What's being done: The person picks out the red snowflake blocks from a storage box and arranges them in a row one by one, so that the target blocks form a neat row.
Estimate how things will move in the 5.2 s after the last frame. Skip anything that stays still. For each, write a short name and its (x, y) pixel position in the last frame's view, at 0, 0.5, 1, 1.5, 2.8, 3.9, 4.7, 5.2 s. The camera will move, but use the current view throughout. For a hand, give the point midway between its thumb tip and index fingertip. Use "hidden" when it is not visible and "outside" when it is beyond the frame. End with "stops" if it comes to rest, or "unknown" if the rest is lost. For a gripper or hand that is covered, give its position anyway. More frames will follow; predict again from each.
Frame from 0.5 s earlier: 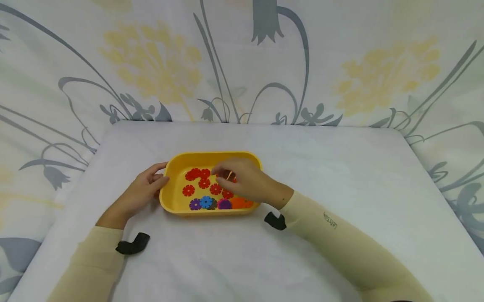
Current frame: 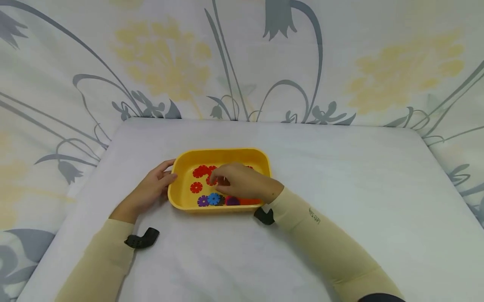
red snowflake block: (236, 191) (236, 190) (235, 188) (236, 190) (273, 165) (280, 176) (279, 186) (278, 188)
right hand: (215, 188) (228, 188) (235, 190) (236, 192) (275, 163) (282, 175) (279, 185) (274, 164)

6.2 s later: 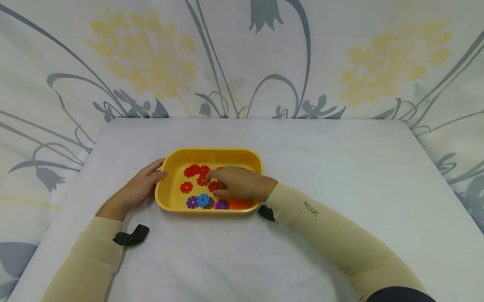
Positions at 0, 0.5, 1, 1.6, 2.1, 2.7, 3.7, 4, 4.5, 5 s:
red snowflake block: (214, 186) (214, 186) (215, 189) (219, 190) (218, 175) (261, 155) (286, 182) (285, 184) stops
right hand: (212, 189) (214, 192) (215, 193) (218, 193) (216, 181) (259, 158) (285, 181) (285, 183) (283, 184) (272, 166)

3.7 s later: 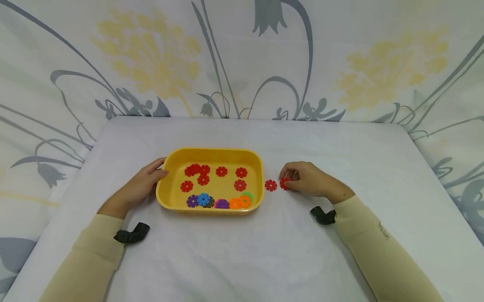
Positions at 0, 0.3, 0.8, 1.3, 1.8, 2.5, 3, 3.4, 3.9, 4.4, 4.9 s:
red snowflake block: (203, 180) (203, 180) (203, 180) (203, 180) (203, 180) (203, 180) (202, 179) (207, 185) (210, 190) (210, 190) (210, 182)
right hand: (285, 182) (285, 183) (283, 184) (273, 167) (222, 172) (205, 181) (205, 183) (207, 186) (209, 190) (209, 190) (207, 184)

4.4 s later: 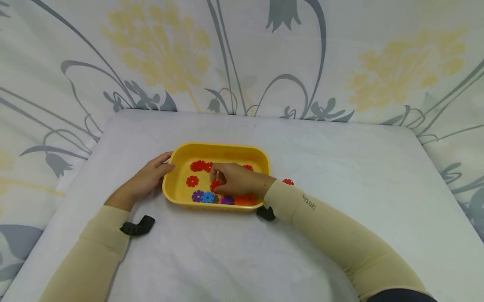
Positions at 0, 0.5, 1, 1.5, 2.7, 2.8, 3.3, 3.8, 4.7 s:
red snowflake block: (216, 186) (216, 179) (228, 168) (262, 166) (286, 165) (285, 167) (284, 171) (284, 174) (289, 181)
right hand: (215, 187) (214, 181) (228, 170) (261, 168) (286, 163) (285, 165) (284, 170) (282, 173) (289, 179)

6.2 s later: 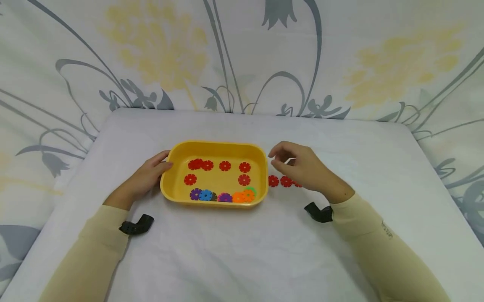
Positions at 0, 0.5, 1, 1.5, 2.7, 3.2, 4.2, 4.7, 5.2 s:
red snowflake block: (244, 167) hidden hidden hidden (229, 181) (228, 184) (233, 161) (280, 162) (314, 148)
right hand: (272, 162) (228, 175) (231, 175) (232, 175) (232, 182) (231, 184) (242, 166) (285, 167) (317, 153)

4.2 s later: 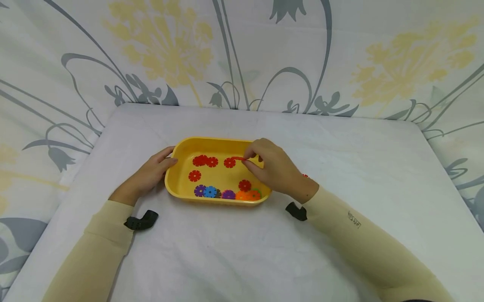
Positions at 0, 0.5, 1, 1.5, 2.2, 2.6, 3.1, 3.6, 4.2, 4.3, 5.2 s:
red snowflake block: (238, 159) (286, 160) (321, 146) (343, 143) (348, 156) (325, 177) (318, 182) stops
right hand: (247, 164) (291, 165) (325, 151) (346, 147) (352, 158) (331, 177) (324, 182) (324, 181) (265, 175) (255, 174) (227, 167)

